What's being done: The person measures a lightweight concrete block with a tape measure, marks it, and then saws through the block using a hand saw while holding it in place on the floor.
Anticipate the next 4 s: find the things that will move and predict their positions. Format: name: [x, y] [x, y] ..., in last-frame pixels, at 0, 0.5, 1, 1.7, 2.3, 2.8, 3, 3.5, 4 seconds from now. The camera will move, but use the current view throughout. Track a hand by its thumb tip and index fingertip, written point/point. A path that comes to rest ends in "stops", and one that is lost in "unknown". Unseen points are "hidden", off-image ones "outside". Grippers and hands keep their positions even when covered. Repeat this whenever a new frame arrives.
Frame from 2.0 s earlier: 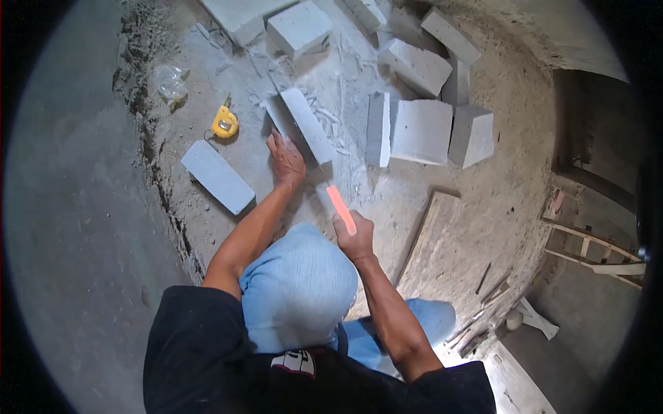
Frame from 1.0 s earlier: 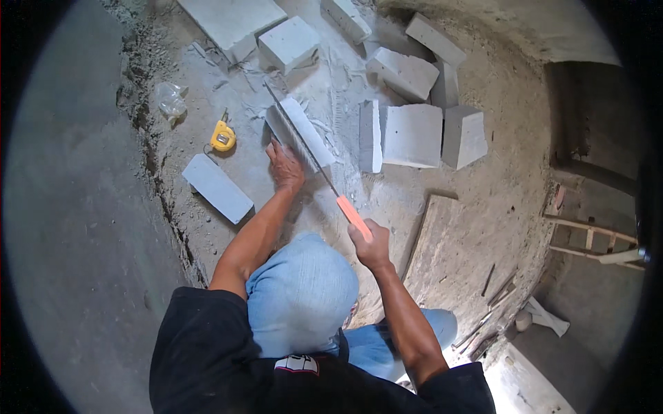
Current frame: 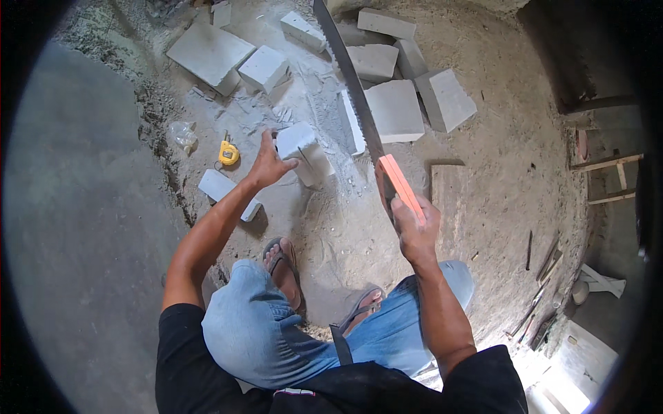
hand saw with orange handle: [385, 161] [327, 169] [299, 169] [292, 176] [294, 173] [288, 176] [283, 161] [303, 198] [298, 177]
small light grey concrete block: [302, 152] [268, 135] [273, 133] [271, 131] [273, 130] [271, 132] [272, 131] [273, 140] [272, 131]
left hand: [297, 157]/[282, 132] [270, 149]/[246, 123] [274, 152]/[243, 125] [267, 148]/[241, 122] [267, 147]/[244, 124] [266, 149]/[247, 127] [268, 149]/[249, 125] [267, 159]/[246, 132] [263, 147]/[245, 124]
right hand: [395, 201]/[395, 209] [335, 208]/[341, 204] [304, 196]/[318, 193] [301, 203]/[316, 198] [299, 197]/[309, 177] [298, 198]/[301, 178] [299, 191]/[301, 171] [308, 215]/[309, 196] [308, 207]/[309, 187]

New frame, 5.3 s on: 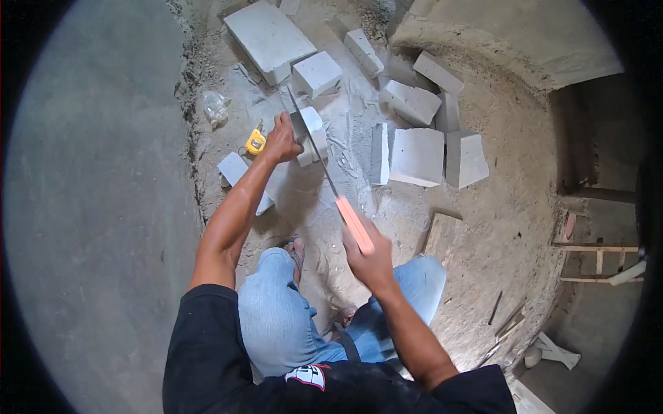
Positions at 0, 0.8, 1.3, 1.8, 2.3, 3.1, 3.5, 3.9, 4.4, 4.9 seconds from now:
hand saw with orange handle: [342, 202] [343, 200] [335, 168] [344, 200] [339, 172] [348, 215] [341, 177] [345, 184] [344, 192] [345, 216]
small light grey concrete block: [309, 134] [315, 136] [316, 134] [314, 134] [320, 134] [312, 133] [322, 135] [324, 138] [322, 137] [311, 135]
right hand: [348, 221]/[351, 201] [348, 225]/[349, 202] [341, 204]/[343, 181] [342, 223]/[348, 200] [346, 209]/[349, 190] [347, 227]/[352, 209] [348, 218]/[351, 200] [346, 221]/[348, 203] [345, 218]/[348, 203] [346, 235]/[348, 218]

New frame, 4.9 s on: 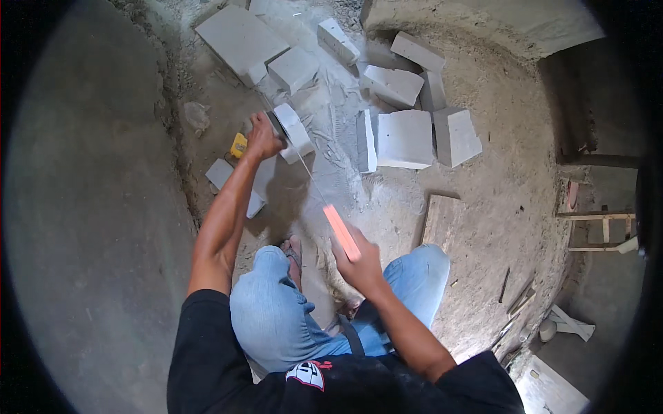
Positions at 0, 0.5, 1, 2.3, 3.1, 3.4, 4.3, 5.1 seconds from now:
hand saw with orange handle: [329, 210] [321, 172] [331, 199] [326, 173] [332, 221] [332, 208] [338, 222] [326, 186]
right hand: [332, 229]/[333, 212] [326, 214]/[329, 190] [334, 226]/[336, 207] [332, 217]/[335, 201] [333, 234]/[335, 217] [338, 239]/[339, 219] [337, 232]/[340, 214] [334, 215]/[336, 203]

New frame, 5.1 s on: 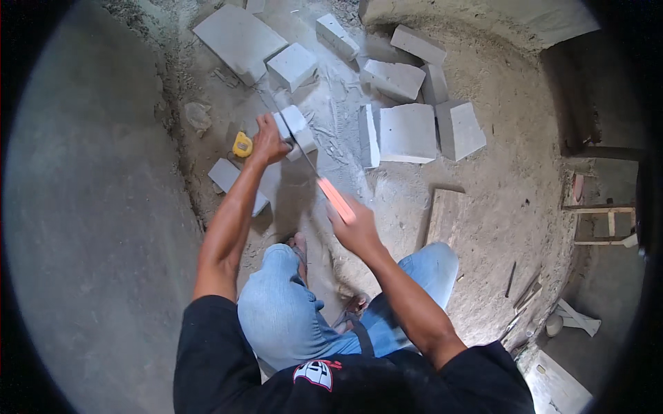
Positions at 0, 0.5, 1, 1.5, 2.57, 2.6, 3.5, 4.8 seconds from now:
hand saw with orange handle: [323, 183] [320, 176] [332, 215] [328, 178] [334, 209] [326, 191] [337, 217] [334, 208]
small light grey concrete block: [294, 130] [295, 127] [280, 127] [302, 130] [285, 131] [286, 127] stops
left hand: [287, 142]/[273, 119] [284, 139]/[269, 113] [278, 138]/[260, 112] [287, 144]/[270, 116] [281, 137]/[263, 111] [285, 141]/[267, 114] [277, 134]/[257, 109] [282, 142]/[261, 116]
right hand: [332, 213]/[334, 200] [333, 209]/[330, 192] [333, 228]/[335, 207] [331, 213]/[332, 196] [335, 218]/[333, 205] [334, 215]/[332, 202] [340, 233]/[337, 216] [339, 227]/[339, 211]

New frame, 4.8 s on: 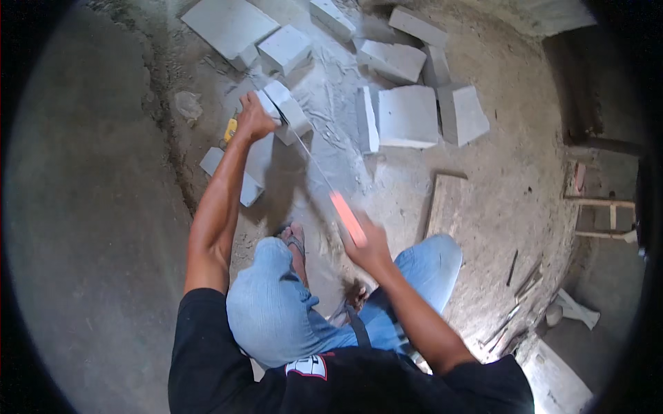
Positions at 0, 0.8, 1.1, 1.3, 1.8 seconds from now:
hand saw with orange handle: [337, 197] [331, 187] [328, 182] [329, 170] [346, 212]
right hand: [342, 217]/[342, 200] [339, 215]/[342, 200] [337, 216]/[340, 199] [335, 204]/[336, 186] [345, 225]/[346, 207]

